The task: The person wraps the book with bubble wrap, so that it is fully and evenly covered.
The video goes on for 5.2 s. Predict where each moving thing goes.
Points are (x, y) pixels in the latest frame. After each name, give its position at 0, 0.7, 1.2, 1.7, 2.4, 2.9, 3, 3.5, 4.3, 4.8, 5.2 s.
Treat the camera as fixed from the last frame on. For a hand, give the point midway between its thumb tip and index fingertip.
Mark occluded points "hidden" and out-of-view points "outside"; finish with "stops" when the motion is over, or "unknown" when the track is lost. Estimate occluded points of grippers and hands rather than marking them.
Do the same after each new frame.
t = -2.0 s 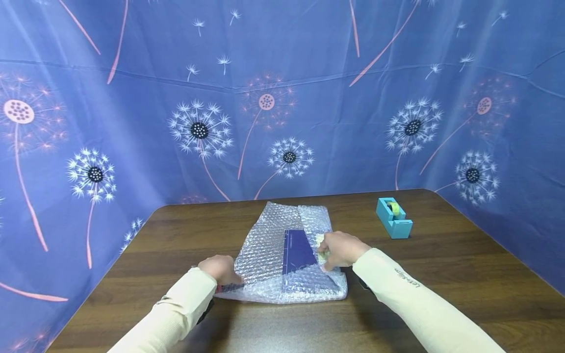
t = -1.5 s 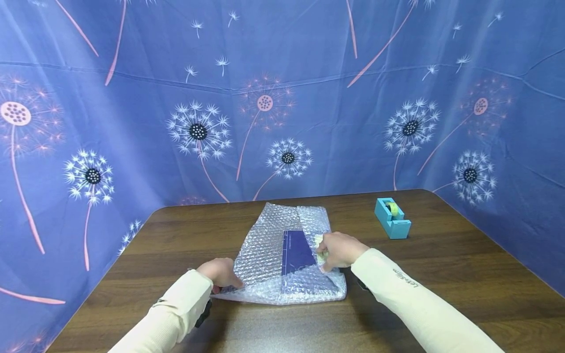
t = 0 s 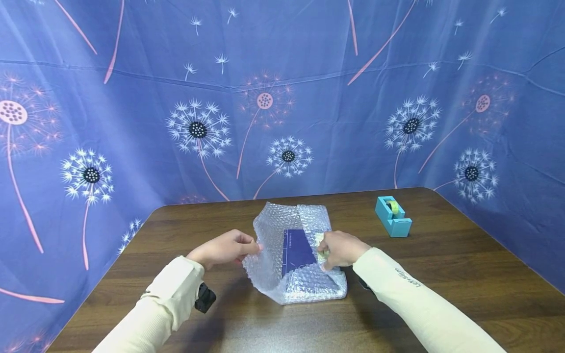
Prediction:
bubble wrap sheet: (293, 255) (309, 253) (310, 252) (310, 252) (312, 263) stops
left hand: (257, 254) (311, 270) (322, 287) (316, 276) (322, 279) stops
right hand: (327, 265) (327, 265) (325, 257) (325, 265) (328, 273) (328, 275) (327, 274) (328, 242) (333, 219) (330, 219) (328, 224)

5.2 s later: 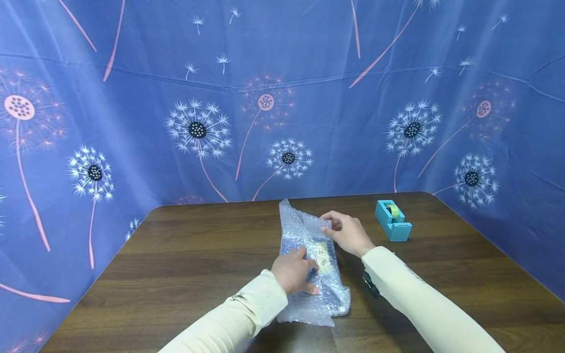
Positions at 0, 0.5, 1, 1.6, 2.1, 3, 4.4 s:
bubble wrap sheet: (312, 266) (311, 272) (311, 276) (311, 277) (311, 277) (310, 278) (306, 263)
left hand: (323, 285) (322, 283) (321, 284) (316, 282) (313, 269) (310, 275) (311, 257)
right hand: (327, 227) (330, 242) (332, 255) (332, 263) (332, 264) (332, 265) (327, 249)

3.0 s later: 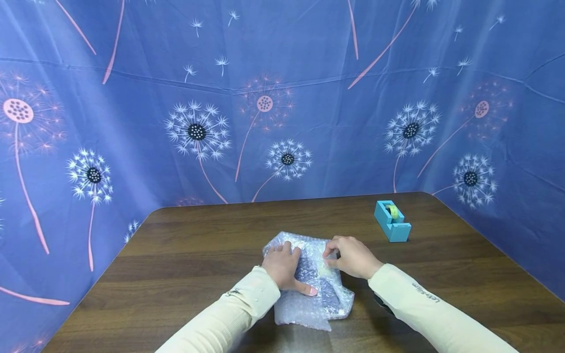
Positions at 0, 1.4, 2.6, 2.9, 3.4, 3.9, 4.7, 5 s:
bubble wrap sheet: (310, 279) (306, 264) (305, 261) (305, 261) (305, 261) (305, 260) hidden hidden
left hand: (310, 276) (311, 258) stops
right hand: (331, 266) (326, 250) (386, 222) (404, 220) (415, 222) (411, 223) (413, 219) (411, 216)

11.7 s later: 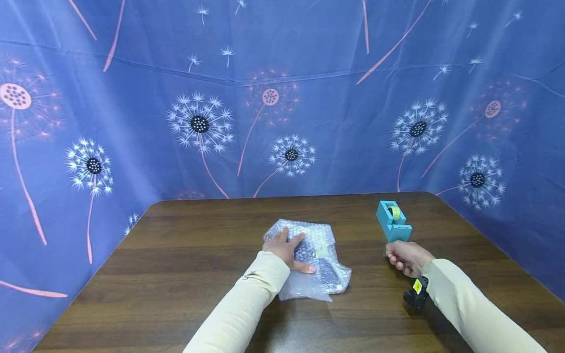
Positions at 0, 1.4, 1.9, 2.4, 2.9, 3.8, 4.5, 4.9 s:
strip of clear tape: (386, 252) (311, 225) (307, 233) (309, 243) (310, 245) hidden hidden hidden
right hand: (400, 257) (318, 229) (317, 241) (319, 250) (324, 257) (323, 250) (323, 247) (325, 257)

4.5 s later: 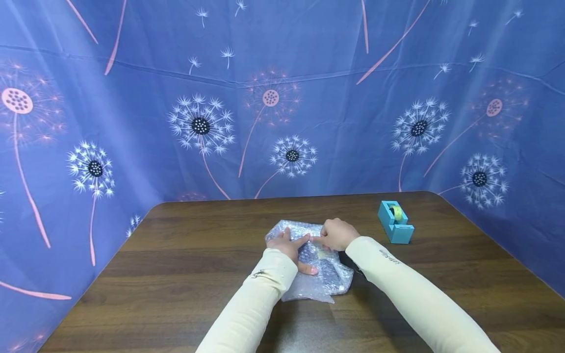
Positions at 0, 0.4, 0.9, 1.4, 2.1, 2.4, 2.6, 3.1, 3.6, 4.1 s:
right hand: (325, 248) (327, 258) (325, 249) (326, 257) (326, 258) (325, 260) (325, 260) (325, 255) (327, 247) unknown

